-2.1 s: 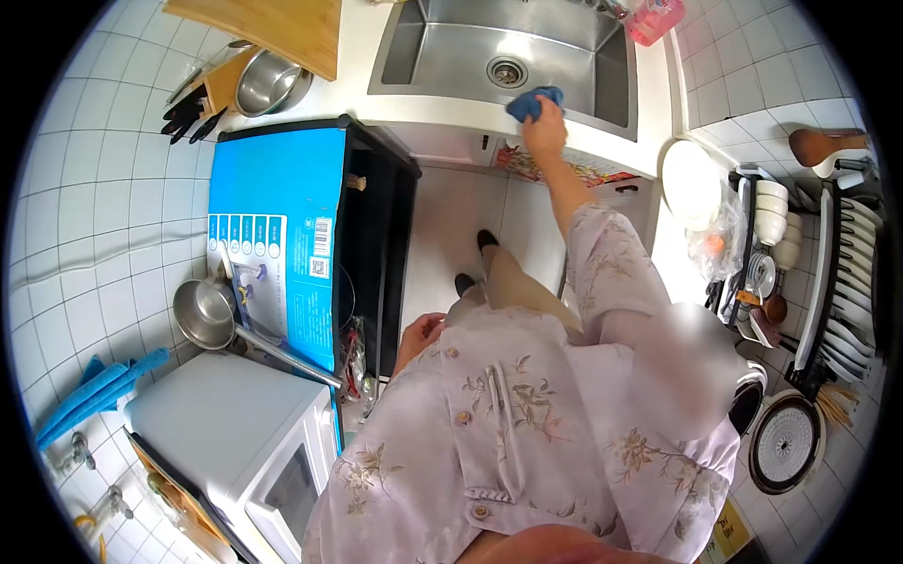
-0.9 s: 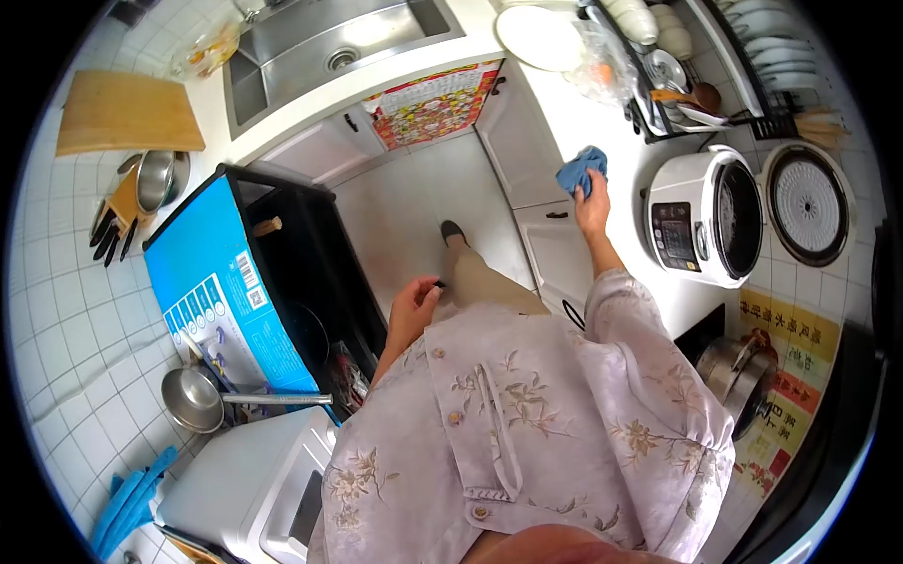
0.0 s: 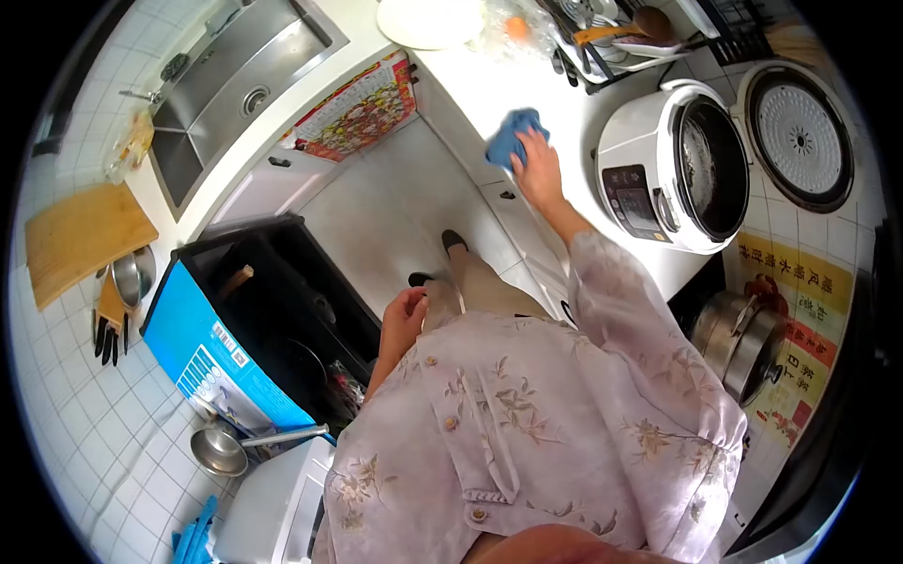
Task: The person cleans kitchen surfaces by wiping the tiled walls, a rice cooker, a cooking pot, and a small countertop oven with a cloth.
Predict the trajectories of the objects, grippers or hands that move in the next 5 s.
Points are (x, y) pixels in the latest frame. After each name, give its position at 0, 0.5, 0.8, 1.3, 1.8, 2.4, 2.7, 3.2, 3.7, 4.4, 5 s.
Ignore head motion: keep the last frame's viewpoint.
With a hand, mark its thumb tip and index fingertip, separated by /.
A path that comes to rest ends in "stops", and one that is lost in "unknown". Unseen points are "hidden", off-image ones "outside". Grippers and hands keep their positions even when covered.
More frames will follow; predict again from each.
blue cloth: (515, 137) (583, 230) (649, 291) (695, 260) (687, 249) (632, 123) (652, 193) (695, 261) (754, 265) (739, 207) (752, 228)
left hand: (427, 302)/(425, 293) (444, 303)/(445, 291) (463, 313)/(466, 298) (488, 317)/(489, 305) (493, 302)/(493, 292) (482, 303)/(484, 292) (483, 306)/(485, 293) (475, 309)/(474, 297) (443, 311)/(443, 301) (479, 308)/(478, 297) (495, 307)/(493, 296)
right hand: (512, 158)/(518, 135) (579, 249)/(590, 231) (649, 297)/(663, 285) (698, 269)/(708, 251) (693, 258)/(702, 235) (643, 135)/(657, 123) (657, 212)/(667, 187) (699, 275)/(712, 250) (762, 270)/(773, 257) (744, 204)/(749, 202) (755, 231)/(764, 224)

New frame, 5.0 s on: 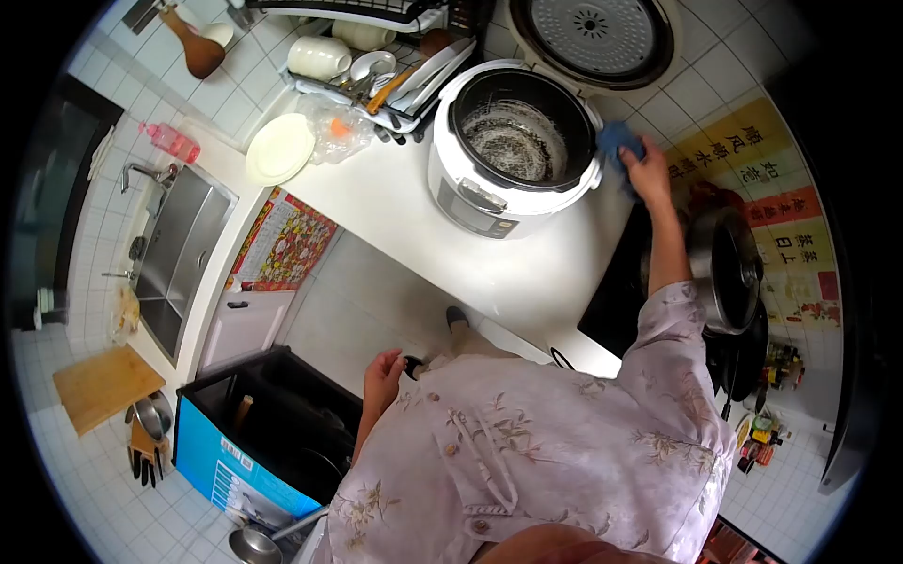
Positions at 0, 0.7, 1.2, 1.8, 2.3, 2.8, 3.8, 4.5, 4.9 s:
blue cloth: (619, 148) (419, 107) (460, 301) (787, 283) (726, 215) (754, 295) (734, 237) (721, 309) (735, 321)
left hand: (401, 359)/(400, 351) (393, 375)/(391, 366) (386, 379)/(386, 370) (693, 340)/(712, 306) (747, 306)/(755, 280) (748, 304)/(760, 284) (734, 335)/(741, 327) (763, 287)/(768, 274) (749, 278)/(760, 264)
right hand: (620, 148)/(632, 134) (436, 101)/(420, 90) (468, 303)/(466, 281) (796, 282)/(801, 270) (735, 224)/(733, 200) (753, 310)/(763, 292) (737, 246)/(738, 219) (719, 308)/(731, 290) (737, 329)/(747, 314)

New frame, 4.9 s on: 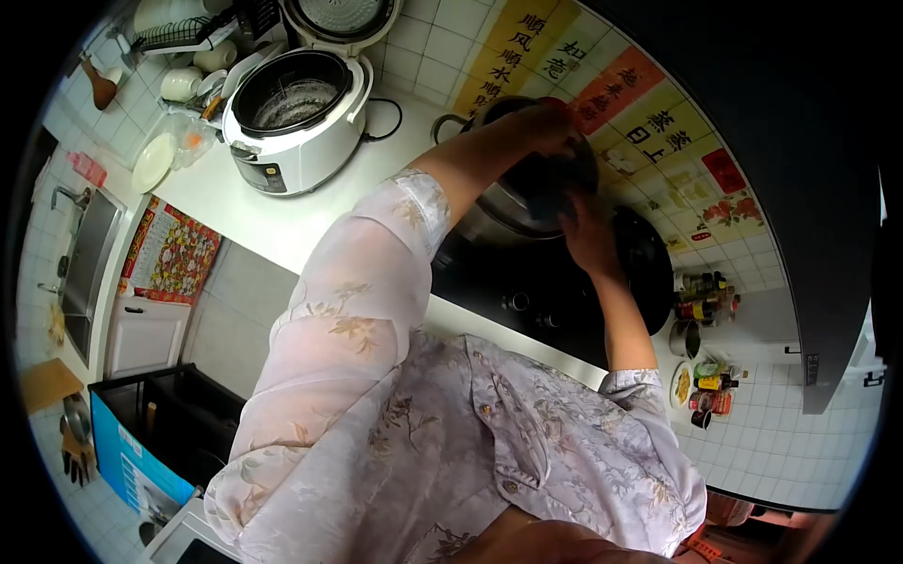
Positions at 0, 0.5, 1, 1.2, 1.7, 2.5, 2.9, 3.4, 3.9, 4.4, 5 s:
blue cloth: (553, 204) (592, 166) (588, 176) (586, 166) (498, 264) (306, 329) (286, 364) (291, 431) outside outside outside
left hand: (566, 158)/(581, 141) (565, 153)/(576, 137) (576, 152)/(583, 139) (576, 149)/(585, 139) (549, 177)/(561, 141) (285, 378)/(283, 363) (280, 407)/(285, 391) (346, 473)/(342, 464) outside outside outside
right hand: (563, 215)/(567, 190) (584, 160)/(590, 146) (586, 183)/(596, 163) (584, 169)/(593, 150) (508, 280)/(503, 259) (322, 311)/(286, 316) (283, 339)/(261, 352) (270, 405)/(265, 424) outside outside outside

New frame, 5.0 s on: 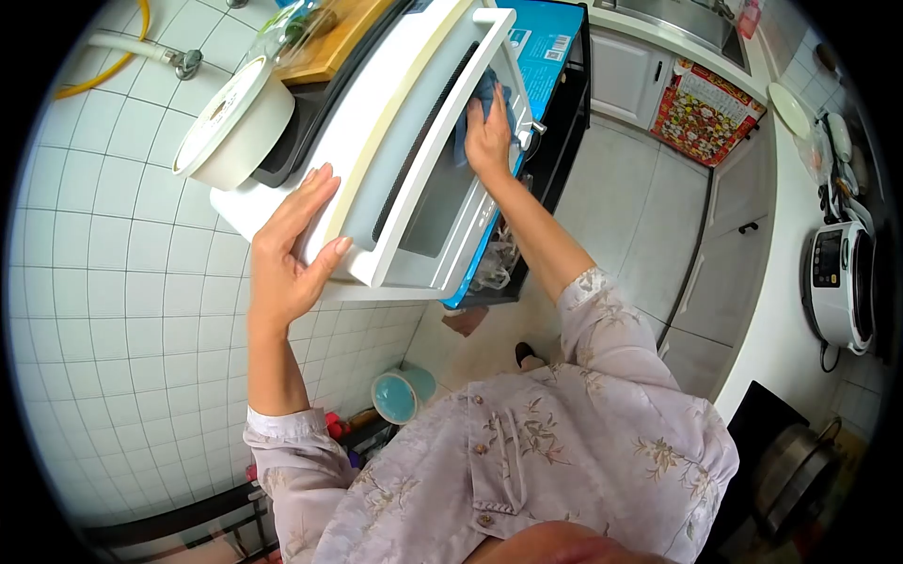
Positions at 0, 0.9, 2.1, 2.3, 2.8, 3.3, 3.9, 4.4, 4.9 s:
blue cloth: (480, 113) (518, 89) (518, 8) outside outside (405, 70) (403, 68) (382, 101) (346, 157)
black baking tray: (327, 92) (327, 92) (327, 92) (327, 92) (327, 92) (362, 62) (336, 94) (321, 100) (314, 107)
left hand: (350, 234)/(336, 178) (342, 224)/(336, 176) (337, 228)/(330, 184) (335, 226)/(328, 183) (331, 228)/(325, 183) (300, 173)/(286, 139) (272, 208)/(263, 200) stops
right hand: (469, 102)/(487, 79) (518, 80)/(524, 73) outside outside outside (393, 79)/(389, 52) (394, 74)/(391, 49) (372, 105)/(369, 81) (329, 159)/(330, 130)

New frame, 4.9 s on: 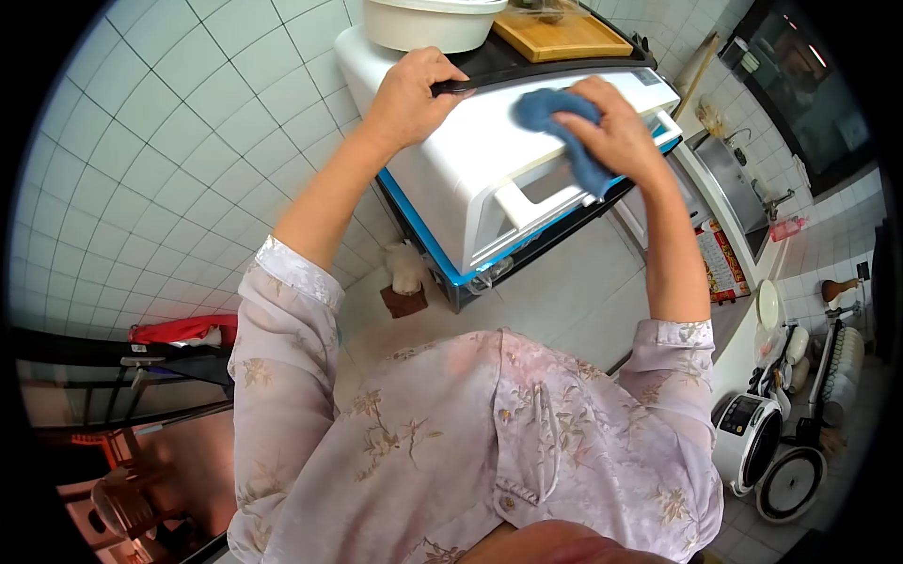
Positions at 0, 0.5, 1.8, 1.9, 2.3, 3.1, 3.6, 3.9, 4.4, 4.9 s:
blue cloth: (564, 127) (660, 90) (563, 202) (554, 210) (543, 207) (486, 267) (552, 216) (534, 229) (478, 261) (476, 264)
left hand: (463, 93)/(460, 80) (469, 88)/(465, 77) (519, 107)/(532, 71) (536, 115)/(550, 78) (532, 114)/(543, 98) (537, 119)/(547, 111) (528, 111)/(539, 106) stops
right hand: (559, 117)/(566, 99) (658, 78)/(668, 69) (559, 196)/(582, 189) (553, 203)/(575, 198) (540, 198)/(567, 186) (488, 261)/(508, 255) (560, 211)/(577, 213) (543, 225)/(550, 225) (480, 256)/(501, 249) (478, 259)/(495, 258)

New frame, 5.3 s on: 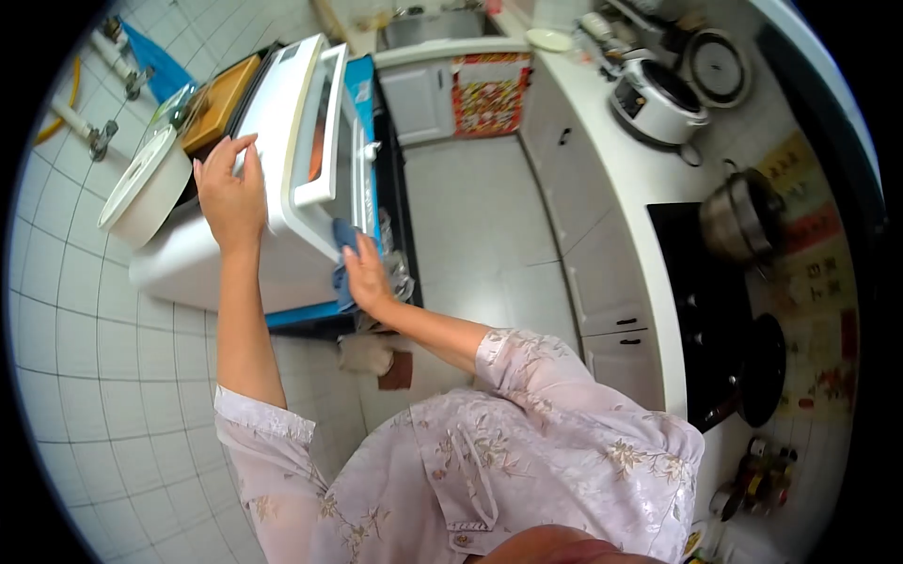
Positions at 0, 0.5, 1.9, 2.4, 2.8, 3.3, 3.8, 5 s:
blue cloth: (346, 261) (351, 289) (288, 274) (192, 262) (151, 274) (215, 256) (215, 257) (299, 347)
left hand: (250, 149)/(252, 138) (242, 149)/(242, 138) (150, 525)/(140, 518) (149, 520)/(146, 512) (149, 522)/(146, 512) (149, 521)/(147, 513) (150, 520)/(148, 511) (177, 497)/(167, 492)
right hand: (347, 249)/(352, 229) (355, 266)/(362, 255) (289, 299)/(272, 295) (199, 266)/(170, 274) (151, 283)/(131, 289) (229, 258)/(186, 259) (219, 259)/(185, 268) (287, 341)/(284, 327)

